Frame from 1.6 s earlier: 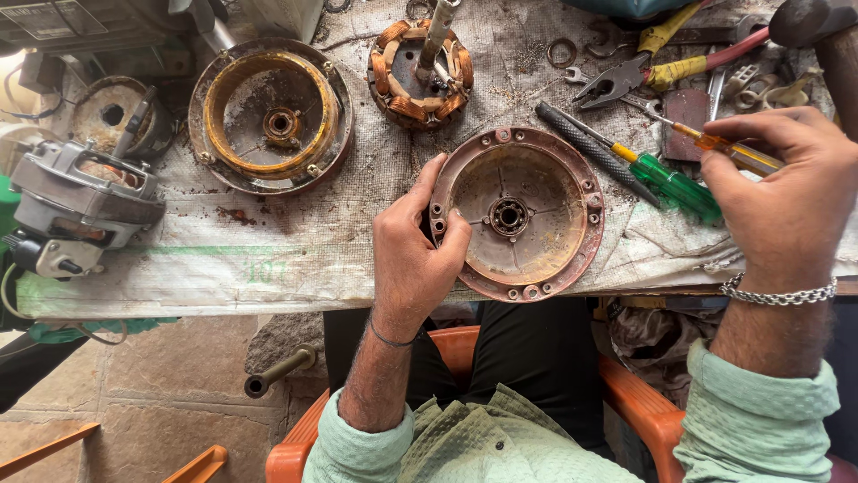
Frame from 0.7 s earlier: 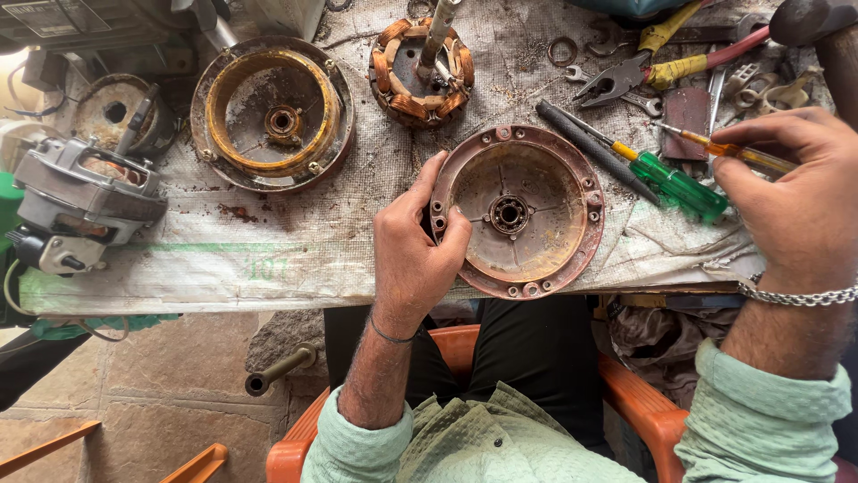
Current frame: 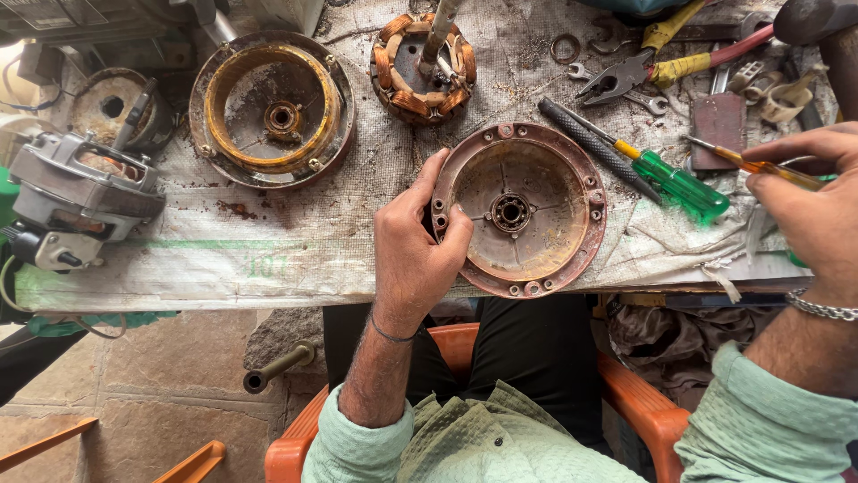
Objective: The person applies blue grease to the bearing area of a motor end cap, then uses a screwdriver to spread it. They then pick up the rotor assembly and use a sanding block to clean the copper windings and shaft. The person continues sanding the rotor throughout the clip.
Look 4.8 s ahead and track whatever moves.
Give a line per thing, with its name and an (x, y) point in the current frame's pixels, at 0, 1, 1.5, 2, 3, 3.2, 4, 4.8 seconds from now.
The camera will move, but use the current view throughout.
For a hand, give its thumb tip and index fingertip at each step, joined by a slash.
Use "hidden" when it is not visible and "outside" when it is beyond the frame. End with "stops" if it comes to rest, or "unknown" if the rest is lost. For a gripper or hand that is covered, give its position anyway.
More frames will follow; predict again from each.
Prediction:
reddish-brown motor end cap: (517, 209) (518, 209) (518, 210) (518, 209) (519, 208) (518, 208) (517, 189) (537, 182)
orange-handled screwdriver: (753, 165) (711, 147) (713, 151) (746, 178) (726, 137) (718, 142) stops
left hand: (455, 211)/(442, 151) (454, 212)/(442, 151) (454, 210)/(442, 149) (453, 212)/(441, 151) (455, 209)/(441, 152) (457, 206)/(441, 149) (439, 191)/(429, 143) (479, 207)/(456, 141)
right hand: (752, 178)/(754, 161) (696, 158)/(706, 137) (704, 165)/(712, 141) (718, 174)/(719, 149) (707, 154)/(725, 139) (616, 194)/(634, 163) (587, 183)/(601, 152) (585, 199)/(623, 128)

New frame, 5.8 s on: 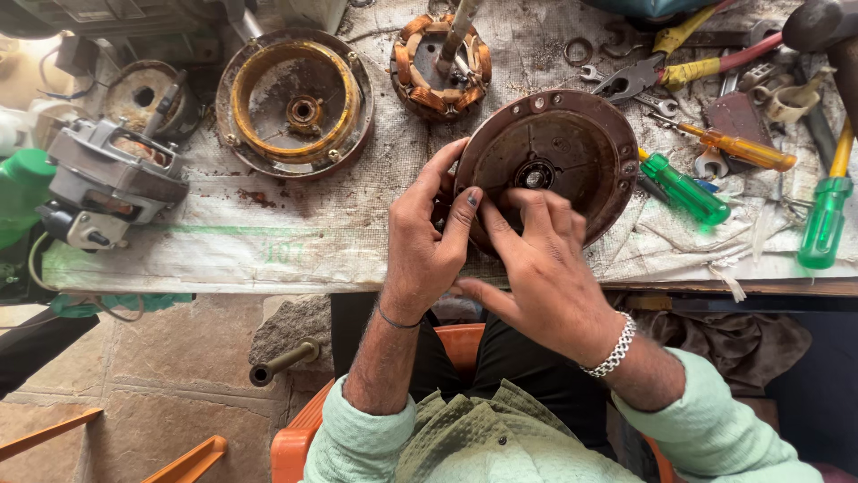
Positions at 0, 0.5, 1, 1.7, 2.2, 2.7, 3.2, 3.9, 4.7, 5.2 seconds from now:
reddish-brown motor end cap: (547, 174) (515, 179) (506, 181) (510, 190) (514, 196) (513, 210) (517, 234) (508, 238) (507, 175) (507, 174)
left hand: (475, 192)/(466, 143) (455, 183)/(444, 164) (447, 167)/(446, 178) (451, 177)/(450, 188) (456, 185)/(454, 195) (457, 198)/(457, 207) (450, 238)/(446, 239) (450, 244)/(441, 250) (446, 160)/(449, 172) (443, 155)/(451, 169)
right hand: (464, 292)/(489, 202) (486, 272)/(503, 242) (479, 279)/(480, 230) (475, 287)/(495, 242) (480, 284)/(498, 246) (452, 338)/(457, 309) (450, 265)/(461, 238) (531, 160)/(555, 135) (480, 201)/(504, 138) (475, 211)/(491, 149)

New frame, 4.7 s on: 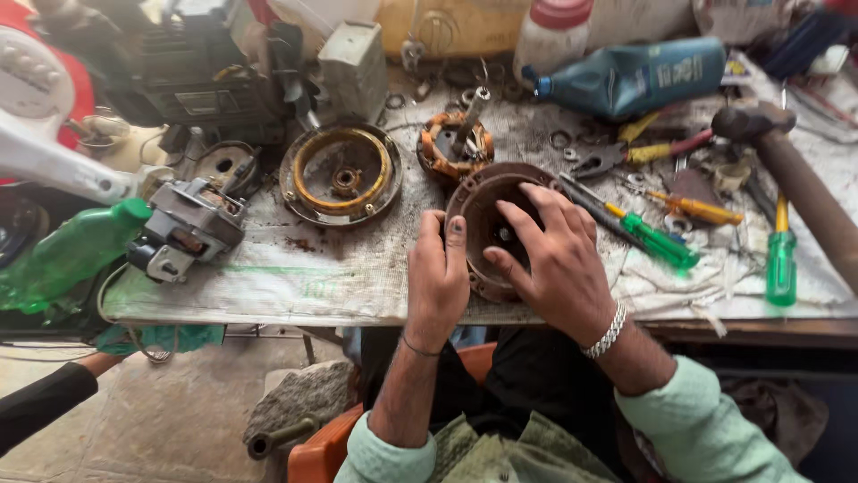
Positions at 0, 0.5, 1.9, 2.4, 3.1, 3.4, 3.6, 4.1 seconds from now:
reddish-brown motor end cap: (509, 231) (509, 231) (520, 231) (516, 222) (511, 246) (511, 254) stops
left hand: (458, 218)/(460, 230) (455, 215)/(461, 228) (486, 167)/(480, 171) (461, 190)/(463, 197) (446, 225)/(438, 250) (447, 229)/(430, 257) (453, 217)/(439, 222) (472, 241)/(434, 239)
right hand: (487, 252)/(505, 202) (483, 262)/(495, 211) (487, 265)/(499, 206) (513, 273)/(542, 201) (533, 328)/(553, 194) (542, 333)/(550, 195) (548, 325)/(558, 187) (558, 225)/(570, 154)

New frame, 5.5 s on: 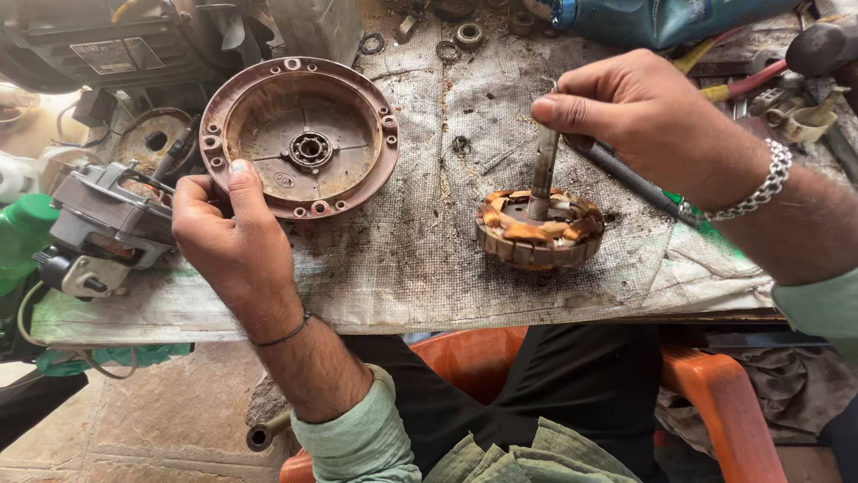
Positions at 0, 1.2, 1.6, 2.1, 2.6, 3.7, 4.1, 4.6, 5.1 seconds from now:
rotor with copper windings and shaft: (539, 225) (522, 215) (525, 216) (544, 224) (574, 269) (498, 213) (503, 209) (506, 211) (512, 215)
dirty beige rag: (784, 389) (784, 389) (784, 389) (784, 389) (784, 389) (825, 428) outside outside outside
left hand: (239, 161)/(241, 189) (578, 249)/(455, 122) (577, 257)/(467, 122) (586, 264)/(509, 139) (628, 336)/(557, 199) (561, 256)/(445, 143) (563, 249)/(457, 133) (556, 246)/(479, 126) (560, 252)/(481, 125)
right hand: (541, 112)/(550, 143) (572, 110)/(571, 141) (633, 172)/(643, 154) (610, 206)/(641, 161) (788, 390)/(783, 383) (781, 390)/(782, 390) (826, 282)/(815, 265) (779, 135)/(770, 101) (796, 96)/(793, 44)

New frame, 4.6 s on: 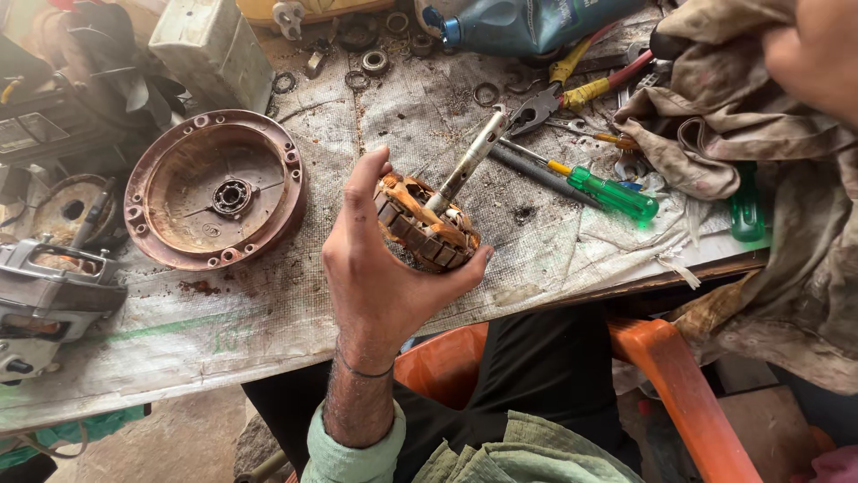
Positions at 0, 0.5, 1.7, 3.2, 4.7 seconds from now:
rotor with copper windings and shaft: (425, 221) (435, 224) (456, 219) (452, 225) (452, 218)
dirty beige rag: (764, 174) (728, 127) (603, 108) (658, 115) (681, 133)
left hand: (482, 246)/(380, 148) (488, 250)/(388, 146) (501, 258)/(420, 159) (493, 260)/(420, 166) (505, 251)/(403, 164)
right hand: (667, 112)/(656, 83) (673, 76)/(662, 31) (542, 201)/(462, 176) (492, 206)/(475, 187) (639, 119)/(636, 100)

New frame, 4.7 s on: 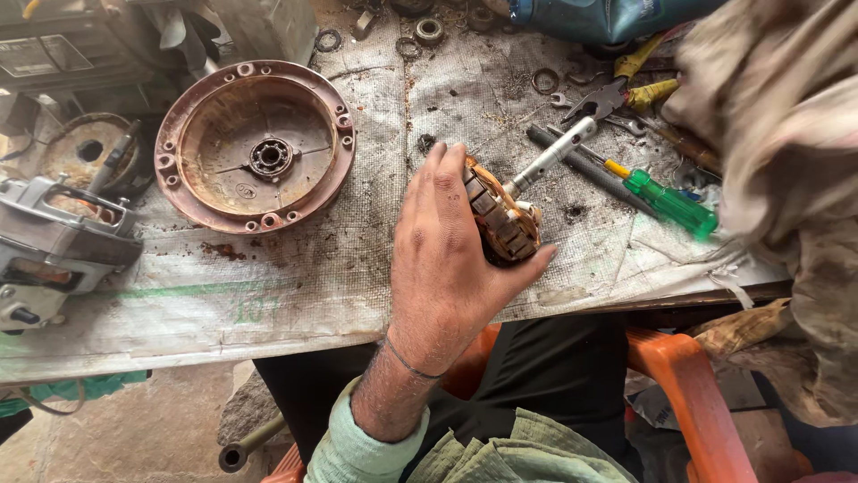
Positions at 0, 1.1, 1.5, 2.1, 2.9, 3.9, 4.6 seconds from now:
rotor with copper windings and shaft: (499, 209) (485, 205) (496, 218) (496, 222) (525, 219) (531, 223) (530, 226)
dirty beige rag: (784, 148) (805, 67) stops
reddish-brown sandpaper piece: hidden (699, 125) (750, 95) (629, 173) (570, 208) (575, 218) (567, 241)
left hand: (546, 250)/(458, 145) (544, 252)/(443, 154) (548, 254)/(469, 172) (553, 242)/(476, 205) (546, 238)/(515, 196) (546, 244)/(523, 202) (551, 244)/(524, 205)
right hand: (692, 129)/(692, 108) (706, 138)/(728, 113) (756, 115)/(773, 89) (629, 180)/(661, 149) (575, 234)/(556, 228) (593, 229)/(567, 226) (568, 239)/(556, 238)

